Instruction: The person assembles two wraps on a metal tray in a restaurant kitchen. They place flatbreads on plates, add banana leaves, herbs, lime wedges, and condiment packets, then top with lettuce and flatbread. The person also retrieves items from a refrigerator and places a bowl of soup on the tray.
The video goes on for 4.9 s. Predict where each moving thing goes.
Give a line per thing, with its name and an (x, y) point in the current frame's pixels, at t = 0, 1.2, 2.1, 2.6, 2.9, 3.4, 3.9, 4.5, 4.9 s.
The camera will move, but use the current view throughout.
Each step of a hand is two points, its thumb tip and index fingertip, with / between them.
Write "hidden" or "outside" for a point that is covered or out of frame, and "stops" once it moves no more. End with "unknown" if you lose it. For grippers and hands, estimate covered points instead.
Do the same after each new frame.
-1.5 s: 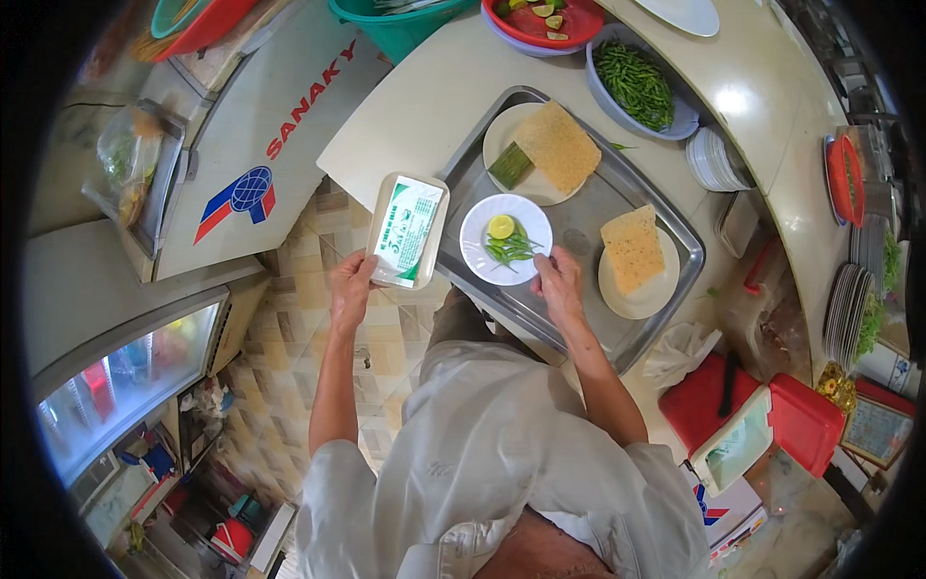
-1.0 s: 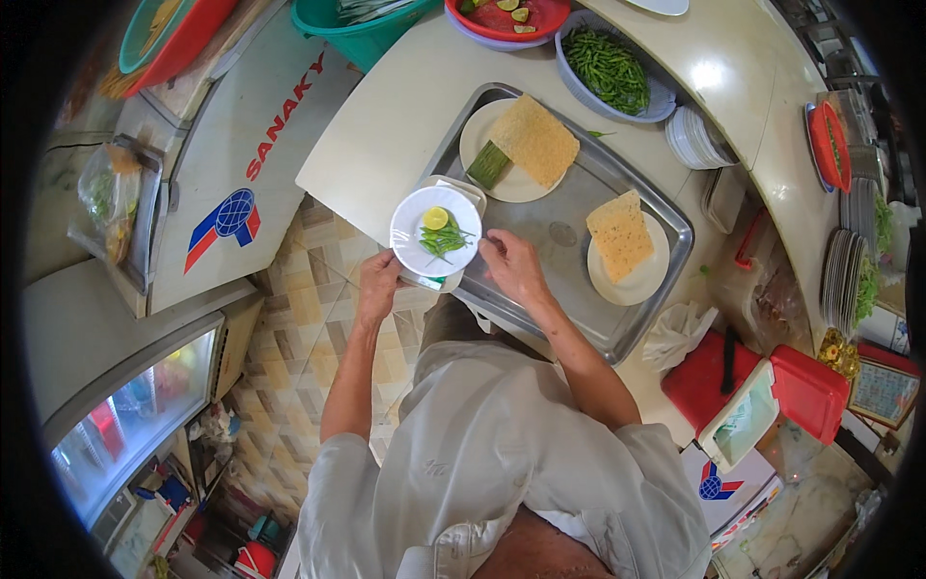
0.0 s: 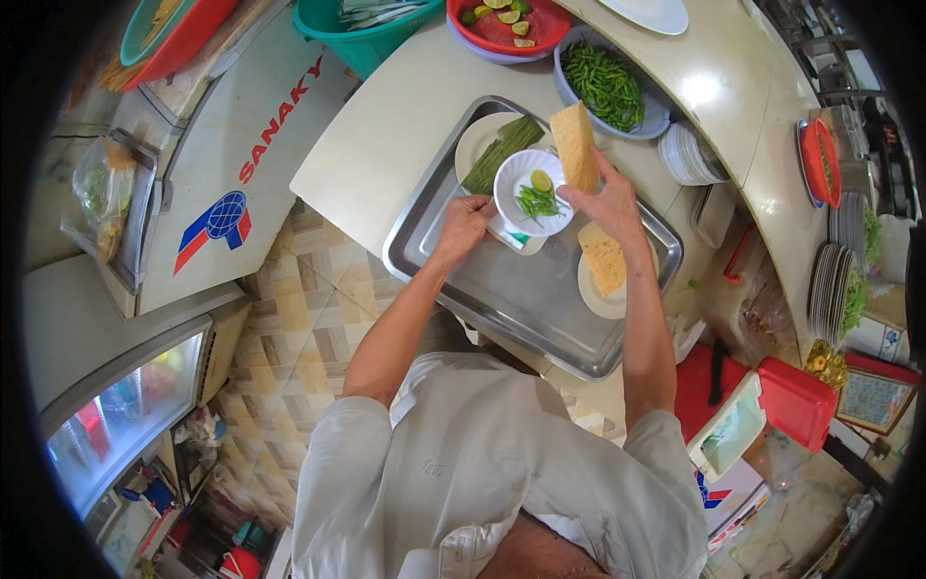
small rectangular beige tray: (527, 243) (508, 228) stops
green and white wet wipe packet: (512, 236) (500, 218) stops
small white dish with chilies and lime: (534, 193) (553, 159) stops
plain rice cracker: (574, 148) (532, 185) stops
single green chili: (590, 150) (590, 150) (612, 158) (660, 241) (678, 235) (665, 175) (538, 149) (555, 130) hidden
small fluted cream dish: hidden hidden hidden (682, 172) (681, 171) (662, 163) (546, 132) (557, 114) (547, 112)
handful of green chilies: hidden hidden hidden hidden hidden hidden hidden (579, 108) (548, 114)
left hand: (497, 203)/(503, 209) (466, 198)/(449, 179) (635, 171)/(626, 168) (678, 141)/(673, 137) (682, 136)/(676, 131) (633, 156)/(630, 158) (509, 136)/(513, 121) (526, 120)/(529, 106) (513, 121)/(514, 107)
right hand: (565, 192)/(597, 147) (632, 299)/(647, 291) (609, 177)/(610, 177) (666, 256)/(667, 256) (682, 251)/(684, 252) (671, 195)/(674, 195) (595, 103)/(603, 95) (581, 112)/(581, 99) (571, 117)/(569, 111)

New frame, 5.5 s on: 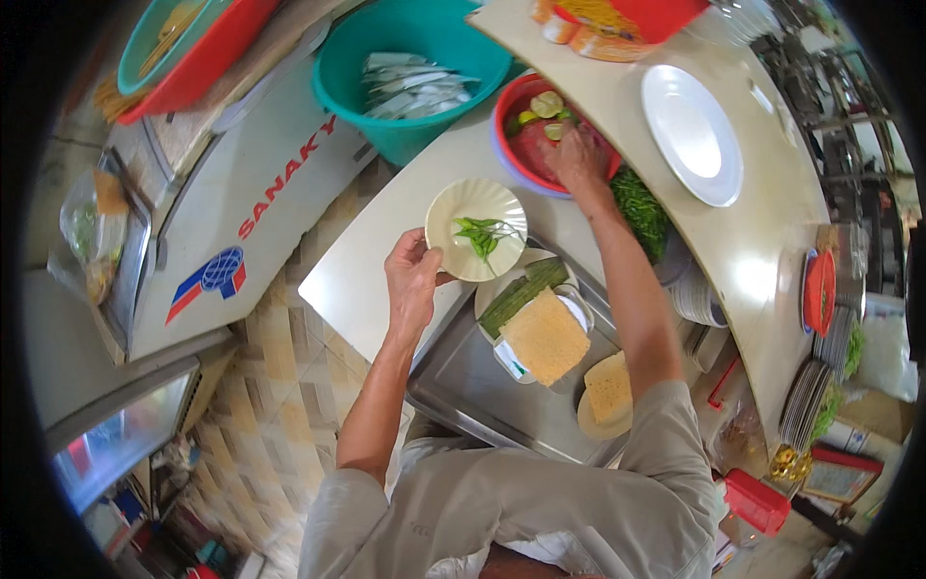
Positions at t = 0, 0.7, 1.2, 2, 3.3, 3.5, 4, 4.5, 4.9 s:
small fluted cream dish: (476, 229) (512, 278) (604, 397) (560, 434) (532, 414) (548, 428) stops
handful of green chilies: (483, 234) (520, 283) (602, 396) (556, 431) (532, 411) (545, 427) stops
lime wedge: (556, 132) (499, 288) (578, 391) (534, 424) (509, 409) (525, 415) stops
small rectangular beige tray: (710, 347) (710, 347) (710, 347) (710, 347) (716, 339) (728, 372) (657, 467) (644, 475) (645, 469)
left hand: (440, 249)/(443, 230) (472, 288)/(475, 270) (552, 379)/(558, 364) (509, 405)/(514, 397) (487, 398)/(491, 389) (502, 394)/(489, 374) (644, 461)/(650, 445) (632, 467)/(635, 456) (635, 461)/(637, 447)
right hand: (543, 141)/(567, 120) (519, 305)/(527, 264) (640, 447)/(648, 435) (675, 494)/(681, 489) (692, 354)/(695, 351) (695, 387)/(699, 388) (687, 510)/(690, 506) (671, 495)/(677, 493) (717, 526)/(714, 529)

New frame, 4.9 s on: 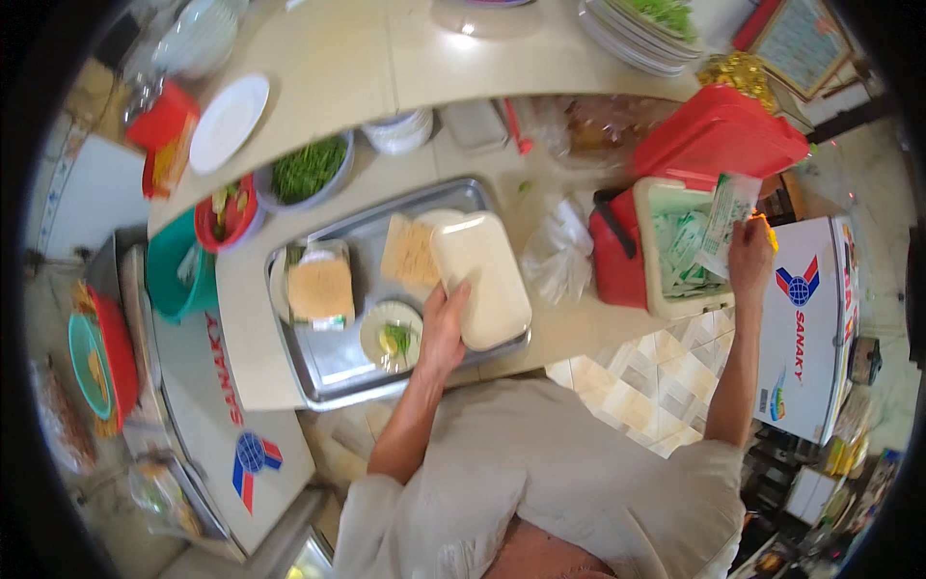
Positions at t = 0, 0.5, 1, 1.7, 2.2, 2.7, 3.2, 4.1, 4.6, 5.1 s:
speckled rice cracker: (409, 252) (409, 252) (425, 250) (408, 247) (416, 252) (426, 255) (416, 246) (376, 244) (431, 252) (441, 251)
small fluted cream dish: (392, 336) (392, 336) (392, 336) (392, 336) (392, 336) (392, 336) (392, 336) (411, 319) (456, 277) (452, 267)
handful of green chilies: (399, 336) (399, 336) (399, 336) (399, 336) (399, 336) (399, 336) (399, 336) (416, 316) hidden hidden
small rectangular beige tray: (482, 279) (478, 291) (498, 258) (490, 246) (490, 248) (494, 246) (486, 252) (470, 289) stops
green and white wet wipe packet: (728, 224) (483, 292) (501, 261) (492, 250) (492, 252) (497, 248) (485, 255) (481, 285) stops
left hand: (466, 284)/(472, 270) (474, 297)/(476, 283) (400, 254)/(374, 242) (380, 262)/(382, 255) (386, 263)/(387, 257) (391, 263)/(387, 256) (384, 265)/(385, 253) (344, 263)/(344, 253) (396, 268)/(396, 260) (409, 264)/(389, 264)
right hand: (732, 225)/(735, 231) (515, 291)/(520, 280) (520, 274)/(514, 268) (512, 257)/(509, 253) (513, 258)/(508, 254) (515, 260)/(509, 257) (504, 259)/(503, 255) (455, 311)/(454, 311) (494, 261)/(490, 268) (485, 256)/(496, 266)

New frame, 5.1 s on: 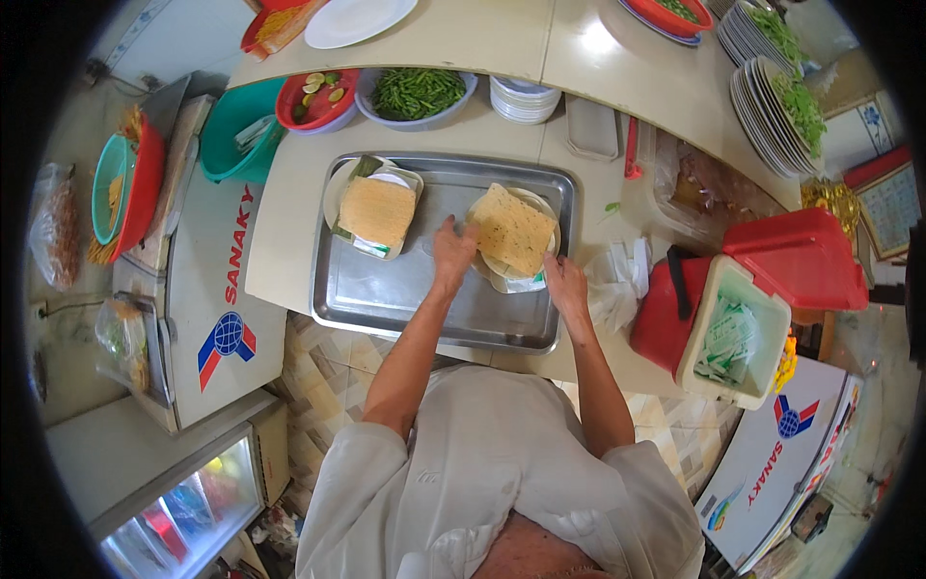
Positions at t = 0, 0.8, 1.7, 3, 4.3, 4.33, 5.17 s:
speckled rice cracker: (511, 229) (520, 217) (520, 221) (521, 212) stops
cream plate of leafy greens: (794, 110) (794, 110) (793, 108) (760, 50) (378, 252) (373, 255) (347, 279)
left hand: (474, 226)/(453, 217) (486, 226)/(464, 202) (501, 203)/(501, 196) (470, 91)/(448, 51) (344, 283)/(344, 249) (340, 285)/(340, 253) (322, 304)/(326, 278)
right hand: (549, 253)/(552, 267) (594, 147)/(599, 146) (810, 133)/(811, 138) (796, 109)/(797, 111) (411, 223)/(423, 163) (404, 236)/(413, 171) (354, 316)/(345, 240)

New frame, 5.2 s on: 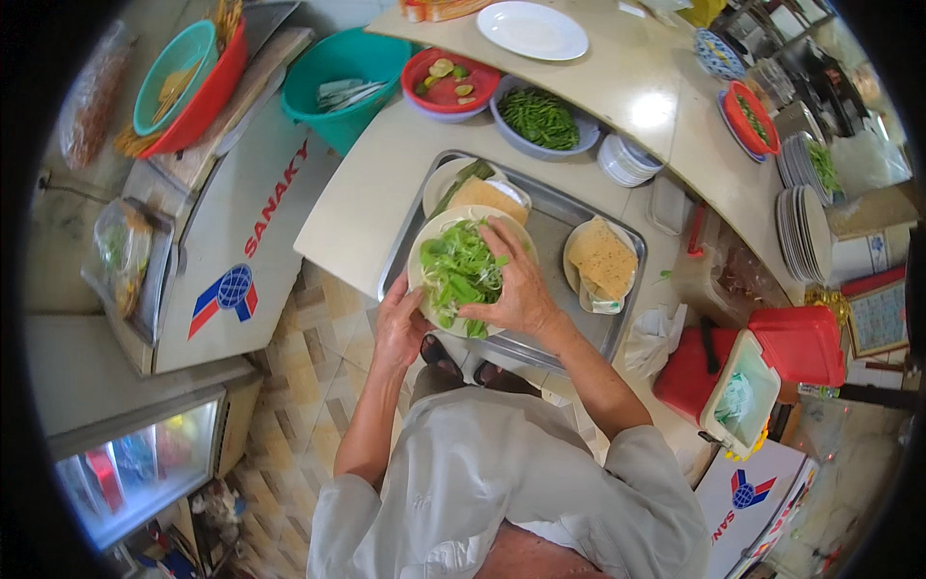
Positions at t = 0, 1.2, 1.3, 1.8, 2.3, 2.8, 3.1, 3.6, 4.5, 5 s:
small rectangular beige tray: (512, 191) (491, 221) (490, 221) (487, 219) stops
cream plate of leafy greens: (469, 271) (420, 286) (419, 287) (420, 284) (420, 279) (427, 262) stops
left hand: (420, 288)/(424, 262) (379, 289)/(387, 282) (381, 288)/(387, 281) (380, 282)/(384, 275) (380, 270)/(372, 264) (553, 174)/(538, 138) (624, 129)/(615, 97) (614, 131)/(611, 102) (611, 132)/(604, 106) (611, 131)/(603, 106)
right hand: (462, 309)/(482, 232) (532, 228)/(501, 229) (533, 226)/(501, 225) (532, 215)/(503, 220) (601, 256)/(604, 250) (701, 207)/(697, 201) (716, 133)/(711, 147) (765, 120)/(758, 130) (823, 194)/(822, 204) (821, 183)/(820, 181)

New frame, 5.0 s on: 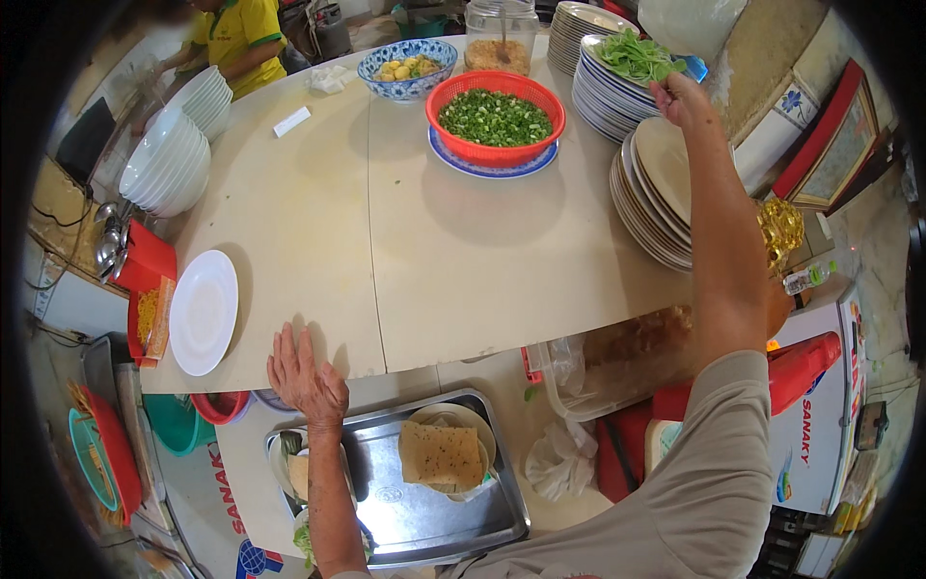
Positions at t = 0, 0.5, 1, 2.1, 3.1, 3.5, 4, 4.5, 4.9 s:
green and white wet wipe packet: (335, 497) (335, 497) (335, 497) (335, 497) (335, 497) (335, 497) (334, 492) (325, 483) (322, 483)
speckled rice cracker: (441, 455) (441, 455) (441, 455) (443, 467) (427, 491) (419, 503) stops
round cream plate: (451, 441) (451, 441) (451, 441) (436, 462) stops
cream plate of leafy greens: (634, 59) (632, 57) (629, 59) (406, 427) (444, 438) (414, 462) (408, 470) (400, 458) (389, 448)
left hand: (325, 359)/(303, 329) (325, 360)/(305, 332) (325, 359)/(304, 330) (434, 453)/(430, 444) (439, 449)/(439, 440) (378, 486)/(380, 474) (354, 480)/(353, 470) (346, 476)/(340, 465) (341, 477)/(344, 466)
right hand: (658, 78)/(656, 75) (652, 78)/(653, 72) (661, 76)/(666, 74) (486, 443)/(485, 437) (502, 461)/(502, 456) (468, 478)/(468, 475) (458, 482)/(457, 480) (445, 469)/(444, 465) (430, 462)/(428, 457)

